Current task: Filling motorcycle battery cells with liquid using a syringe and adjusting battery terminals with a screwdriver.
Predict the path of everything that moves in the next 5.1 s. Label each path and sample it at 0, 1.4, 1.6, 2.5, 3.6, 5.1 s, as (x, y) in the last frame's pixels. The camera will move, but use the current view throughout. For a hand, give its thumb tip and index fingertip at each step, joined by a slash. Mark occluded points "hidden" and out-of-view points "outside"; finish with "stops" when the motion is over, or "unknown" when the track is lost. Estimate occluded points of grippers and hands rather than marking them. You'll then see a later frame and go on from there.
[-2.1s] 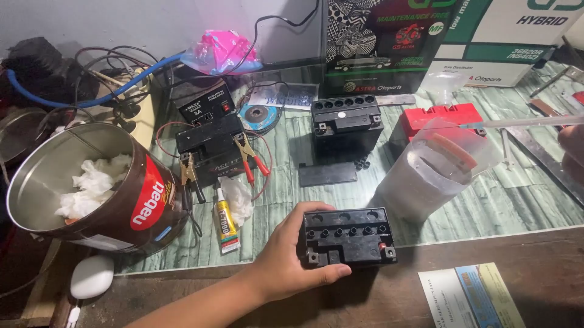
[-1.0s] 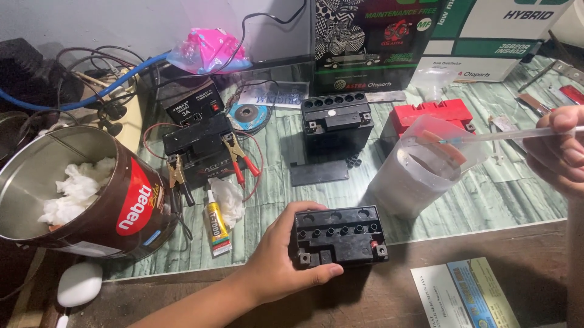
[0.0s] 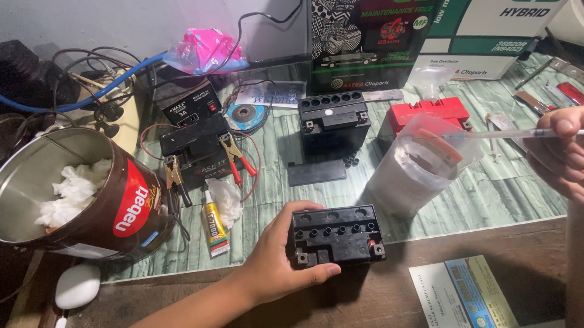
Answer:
right hand: (582, 133)/(564, 130) (583, 163)/(572, 139) outside/(575, 140) outside/(581, 138) outside/(570, 143) (582, 149)/(561, 151)

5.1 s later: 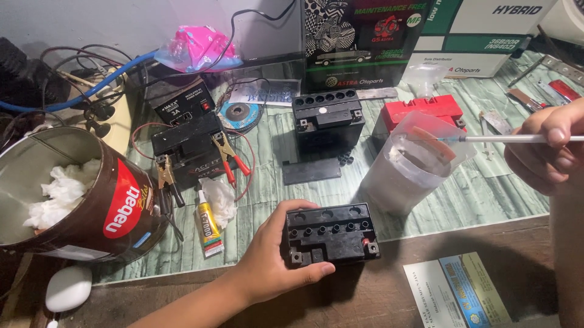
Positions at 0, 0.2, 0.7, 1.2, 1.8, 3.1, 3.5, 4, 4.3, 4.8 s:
slim clear plastic syringe: (518, 138) (517, 140) (519, 140) (515, 141) (515, 142) (512, 141) (512, 141) (513, 141) (526, 135) (536, 101)
right hand: (573, 145)/(553, 147) (575, 146)/(554, 148) (576, 146)/(559, 147) (573, 144)/(557, 147) (571, 147)/(557, 147) (570, 150)/(548, 147) (571, 147)/(546, 147) (572, 150)/(548, 148) (583, 146)/(577, 157) (582, 133)/(561, 140)

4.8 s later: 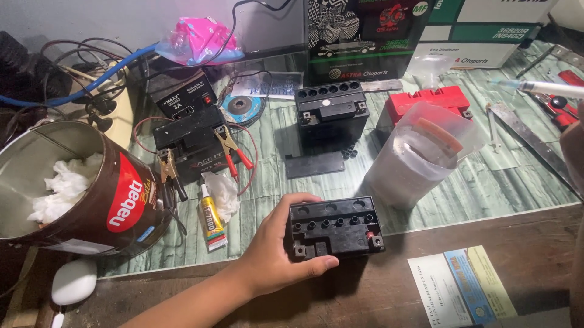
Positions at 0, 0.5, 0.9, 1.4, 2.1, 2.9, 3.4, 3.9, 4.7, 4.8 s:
slim clear plastic syringe: (552, 88) (407, 152) (361, 179) (352, 182) (353, 184) (342, 199) (346, 202) (338, 201) (353, 196) (354, 194)
left hand: (332, 263)/(320, 206) (331, 266)/(319, 206) (332, 264)/(319, 205) (332, 264)/(319, 205) (332, 264)/(319, 204) (332, 265)/(319, 204) (325, 243)/(327, 208) (343, 226)/(337, 221) stops
right hand: outside/(578, 129) (418, 169)/(395, 156) (363, 189)/(356, 169) (357, 188)/(364, 170) (355, 192)/(363, 173) (342, 211)/(357, 194) (353, 209)/(351, 200) (345, 209)/(352, 201) (381, 180)/(371, 169) (380, 178)/(373, 167)

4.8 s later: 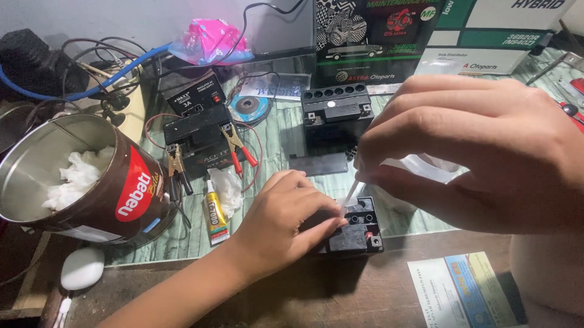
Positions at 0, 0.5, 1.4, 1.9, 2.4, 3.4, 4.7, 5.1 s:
left hand: (342, 221)/(334, 215) (344, 225)/(337, 217) (346, 236)/(338, 217) (346, 242)/(338, 207) (344, 244)/(332, 182) (348, 241)/(335, 197) (344, 239)/(339, 215) (340, 227)/(336, 216)
right hand: (372, 173)/(367, 163) (392, 195)/(354, 142) (385, 212)/(371, 181) (384, 206)/(369, 199) (379, 210)/(359, 205) (381, 206)/(360, 215) (380, 205)/(355, 215) (384, 215)/(352, 206)

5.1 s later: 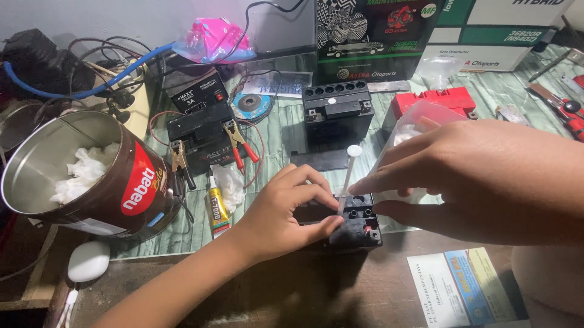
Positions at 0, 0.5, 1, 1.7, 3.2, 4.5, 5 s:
slim clear plastic syringe: (346, 186) (346, 185) (347, 186) (346, 189) (347, 197) (506, 151) (534, 145)
left hand: (339, 221)/(335, 210) (328, 210)/(336, 209) (317, 232)/(336, 211) (332, 285)/(335, 208) (335, 285)/(338, 210) stops
right hand: (381, 208)/(350, 200) (381, 207)/(350, 202) (376, 207)/(349, 205) (362, 183)/(372, 195) (358, 180)/(332, 217) (531, 187)/(495, 170) (576, 155)/(558, 154)

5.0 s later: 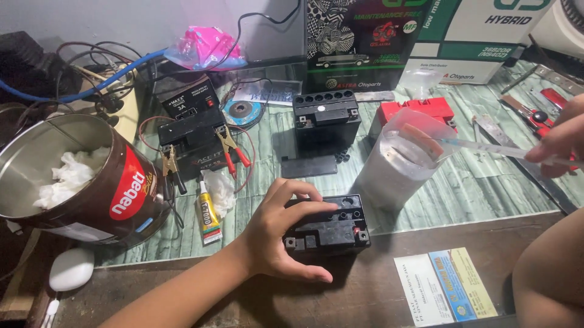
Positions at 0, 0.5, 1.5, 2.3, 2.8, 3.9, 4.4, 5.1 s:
slim clear plastic syringe: (506, 151) (512, 155) (495, 161) (477, 150) (476, 121) (334, 187) (325, 189) (326, 187)
left hand: (330, 281)/(332, 208) (330, 283)/(333, 209) (330, 282)/(333, 209) (330, 279)/(333, 210) (330, 279)/(333, 210) (326, 261)/(304, 182) (325, 260)/(305, 183) (325, 261)/(307, 185)
right hand: (543, 160)/(527, 160) (548, 188)/(507, 162) (526, 180)/(508, 170) (510, 157)/(488, 151) (506, 126)/(484, 110) (341, 192)/(342, 172) (336, 194)/(335, 172) (336, 189)/(334, 170)

